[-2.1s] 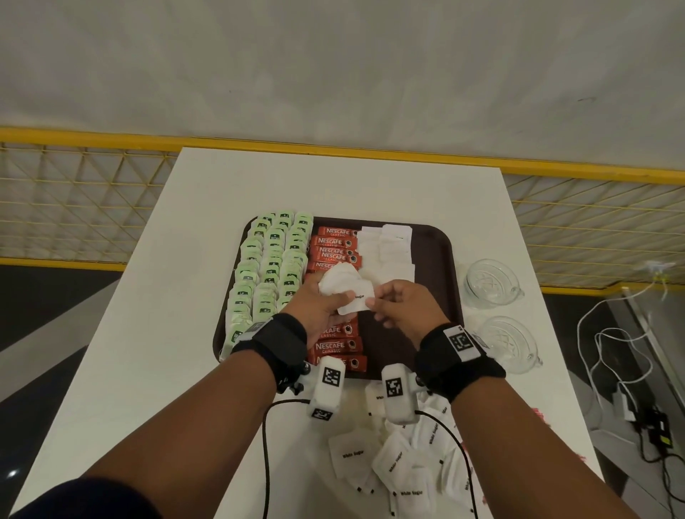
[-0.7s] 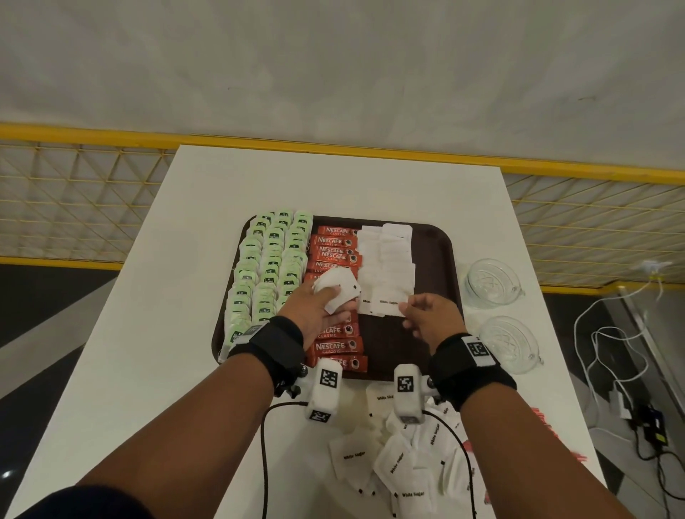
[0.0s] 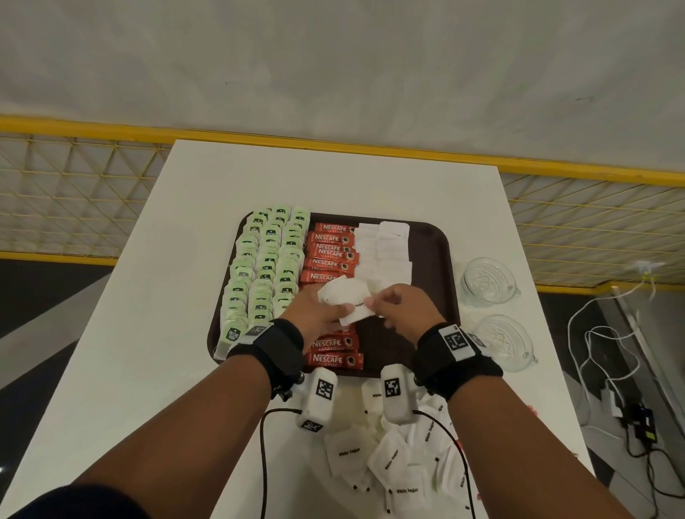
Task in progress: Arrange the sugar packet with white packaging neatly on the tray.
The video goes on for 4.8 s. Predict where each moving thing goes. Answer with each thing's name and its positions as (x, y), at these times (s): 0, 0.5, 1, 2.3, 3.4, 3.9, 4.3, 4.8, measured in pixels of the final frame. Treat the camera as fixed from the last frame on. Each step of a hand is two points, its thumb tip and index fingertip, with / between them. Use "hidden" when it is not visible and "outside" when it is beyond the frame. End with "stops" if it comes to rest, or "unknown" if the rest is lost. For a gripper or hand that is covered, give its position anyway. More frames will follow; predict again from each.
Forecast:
stack of white sugar packets: (340, 291) (322, 285) (319, 283) (336, 299) (364, 319) stops
white sugar packet: (359, 309) (374, 309) (372, 314) hidden hidden hidden hidden hidden
white sugar packet: hidden (348, 294) (347, 290) (375, 308) (391, 323) stops
left hand: (355, 307)/(349, 288) (332, 291)/(324, 279) (330, 288)/(323, 276) (336, 302)/(342, 295) (359, 319)/(359, 315) (365, 380)/(364, 378) (373, 485)/(365, 418) (365, 474)/(360, 425)
right hand: (368, 297)/(377, 303) (383, 313)/(389, 311) (384, 300)/(396, 312) (389, 311)/(393, 309) (407, 332)/(408, 332) (418, 399)/(416, 394) (396, 462)/(381, 424) (396, 462)/(387, 433)

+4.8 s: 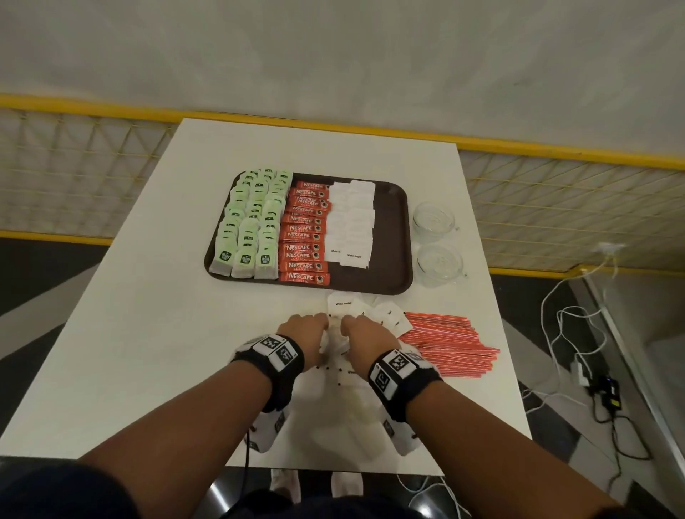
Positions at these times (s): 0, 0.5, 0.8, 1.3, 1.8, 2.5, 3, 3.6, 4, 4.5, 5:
bunch of white sugar packets: (335, 340) (336, 344) (336, 345) (324, 315) (300, 263) (294, 250) (309, 258) (302, 257) (309, 262) (305, 252) (303, 253)
white sugar packet: hidden hidden (360, 341) (365, 320) (353, 272) (338, 260) (337, 258) (334, 255) (334, 255) hidden hidden
white sugar packet: hidden hidden hidden hidden hidden hidden (330, 251) (360, 261) (351, 259) hidden hidden
left hand: (327, 359)/(325, 327) (332, 358)/(331, 338) (329, 361)/(329, 339) (332, 329)/(316, 312) (313, 267)/(306, 254) (297, 252)/(299, 242) (313, 258)/(317, 247) (304, 257)/(308, 245) (312, 266)/(314, 236) (306, 249)/(308, 239) (304, 252)/(301, 241)
right hand: (351, 347)/(345, 328) (360, 339)/(355, 339) (368, 339)/(364, 338) (374, 317)/(377, 312) (359, 268)/(365, 266) (343, 256)/(355, 254) (337, 246)/(337, 245) (360, 263)/(372, 265) (343, 240)/(352, 243) (350, 263)/(354, 259) (349, 268)/(358, 271)

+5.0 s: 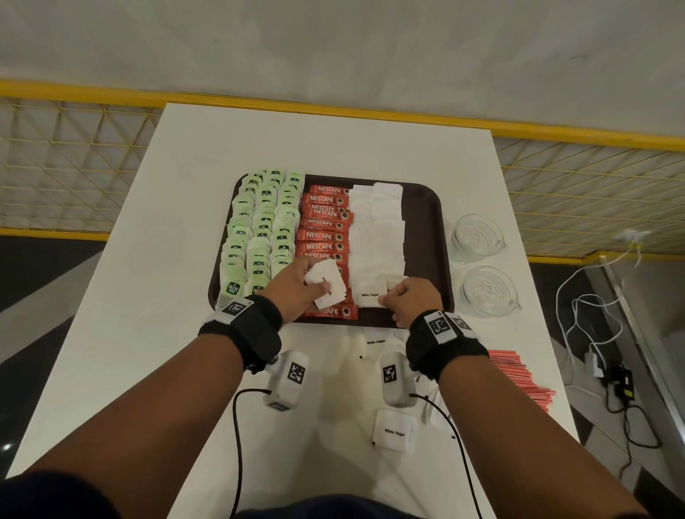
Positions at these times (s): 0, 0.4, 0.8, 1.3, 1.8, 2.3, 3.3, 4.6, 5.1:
bunch of white sugar packets: (326, 282) (349, 308) (341, 290) (369, 308) (377, 306) (375, 309) (375, 309) (375, 309) hidden
white sugar packet: hidden (347, 287) (393, 294) (397, 296) (397, 296) (397, 296) (397, 296) (397, 296) hidden
white sugar packet: hidden hidden hidden hidden hidden (395, 365) (418, 333) (420, 340) (401, 319)
small bunch of white sugar packets: hidden hidden (373, 342) (373, 342) (373, 342) (375, 344) (387, 351) (382, 355) (369, 339)
left hand: (329, 284)/(323, 268) (359, 308)/(350, 282) (342, 288)/(344, 277) (372, 294)/(372, 290) (379, 297)/(373, 285) (369, 339)/(364, 332) (376, 357)/(380, 349) (380, 367)/(374, 349) (378, 337)/(380, 328)
right hand: (379, 297)/(391, 301) (358, 296)/(363, 286) (405, 297)/(410, 297) (416, 298)/(424, 306) (401, 355)/(407, 336) (405, 358)/(410, 355) (433, 338)/(438, 337) (434, 345)/(440, 343) (411, 324)/(420, 324)

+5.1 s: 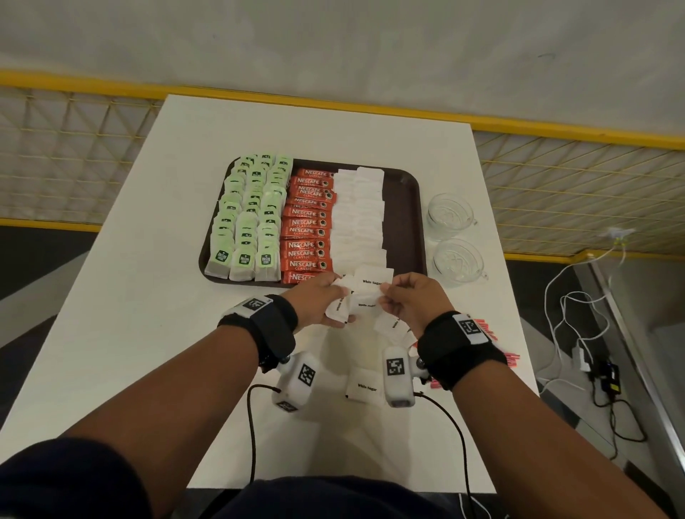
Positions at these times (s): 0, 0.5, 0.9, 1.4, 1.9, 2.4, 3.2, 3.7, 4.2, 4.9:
small bunch of white sugar packets: (345, 302) (327, 279) (318, 271) (317, 261) (322, 264) (351, 262) (348, 252) (353, 262) (349, 269) (355, 271)
left hand: (352, 297)/(354, 289) (330, 285)/(323, 268) (323, 275)/(316, 260) (329, 267)/(323, 253) (318, 265)/(321, 253) (358, 266)/(349, 261) (354, 257)/(347, 251) (353, 252)/(353, 257) (344, 258)/(340, 254) (357, 269)/(351, 268)
right hand: (382, 287)/(390, 286) (387, 273)/(396, 272) (385, 277)/(395, 276) (358, 271)/(365, 271) (359, 275)/(371, 272) (374, 277)/(375, 268) (375, 259)/(376, 252) (375, 267)/(382, 264) (386, 270)/(394, 270) (393, 287)/(399, 282)

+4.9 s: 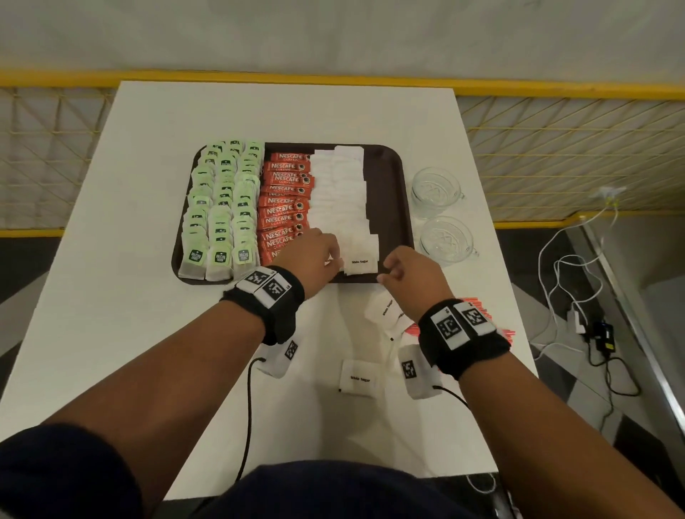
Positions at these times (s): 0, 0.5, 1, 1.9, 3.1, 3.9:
white sugar packet: (360, 379) (363, 377) (365, 378) (353, 357) (309, 263) (324, 252)
white sugar packet: hidden (410, 356) (403, 369) (396, 371) (361, 268) hidden
left hand: (341, 258)/(336, 258) (363, 380)/(354, 341) (362, 384)/(353, 361) (352, 366)/(346, 361) (307, 269)/(300, 253) (324, 252)/(320, 240)
right hand: (382, 274)/(387, 268) (419, 359)/(423, 343) (399, 392)/(404, 351) (396, 381)/(393, 357) (367, 264)/(382, 267) (345, 260)/(351, 254)

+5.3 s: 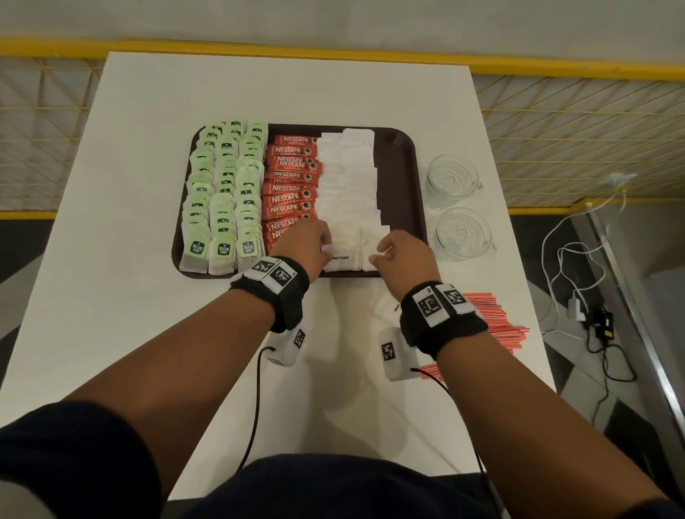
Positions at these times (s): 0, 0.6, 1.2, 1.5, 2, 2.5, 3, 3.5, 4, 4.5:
few white sugar packets: hidden (401, 305) (395, 300) (392, 302) (363, 283) (327, 254) (322, 243) (330, 245) (321, 241) (338, 240)
white sugar packet: hidden hidden (416, 313) (413, 306) (396, 294) (384, 256) (381, 255) hidden hidden hidden
left hand: (329, 252)/(328, 244) (400, 300)/(382, 285) (402, 319)/(388, 303) (401, 324)/(393, 304) (380, 290)/(372, 275) (326, 257)/(320, 241) (317, 245)/(313, 229) (334, 248)/(331, 231) (329, 247)/(322, 230) (343, 234)/(339, 233)
right hand: (374, 253)/(381, 250) (419, 318)/(431, 299) (411, 325)/(426, 302) (410, 316)/(421, 299) (401, 294)/(409, 288) (392, 257)/(401, 256) (389, 257)/(399, 262) (355, 252)/(363, 248) (357, 234)/(367, 240) (383, 251)/(390, 253)

